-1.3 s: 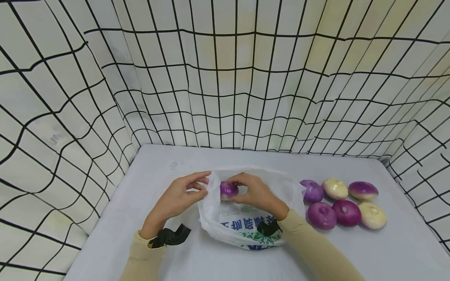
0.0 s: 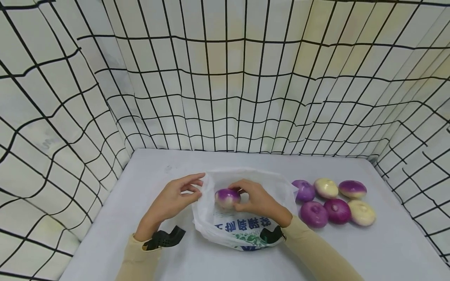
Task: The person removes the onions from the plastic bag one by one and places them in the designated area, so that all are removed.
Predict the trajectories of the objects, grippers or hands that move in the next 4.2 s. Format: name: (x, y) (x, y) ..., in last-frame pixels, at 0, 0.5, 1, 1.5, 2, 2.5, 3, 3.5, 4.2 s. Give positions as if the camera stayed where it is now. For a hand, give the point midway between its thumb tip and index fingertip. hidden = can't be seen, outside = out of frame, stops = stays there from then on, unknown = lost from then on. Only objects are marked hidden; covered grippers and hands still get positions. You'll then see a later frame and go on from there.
purple and white onion: (227, 198) (235, 198) (247, 197) (268, 196) (289, 197) (307, 199) (325, 206) (336, 215) (342, 225)
right hand: (223, 197) (230, 197) (243, 197) (264, 196) (286, 197) (304, 200) (321, 206) (333, 215) (336, 227)

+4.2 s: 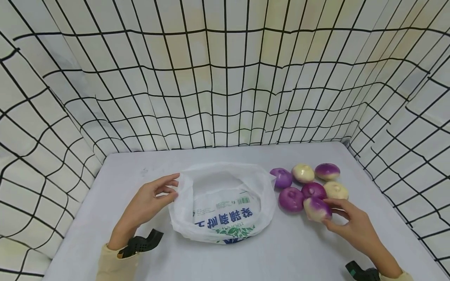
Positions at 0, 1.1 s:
right hand: (312, 211) (309, 220)

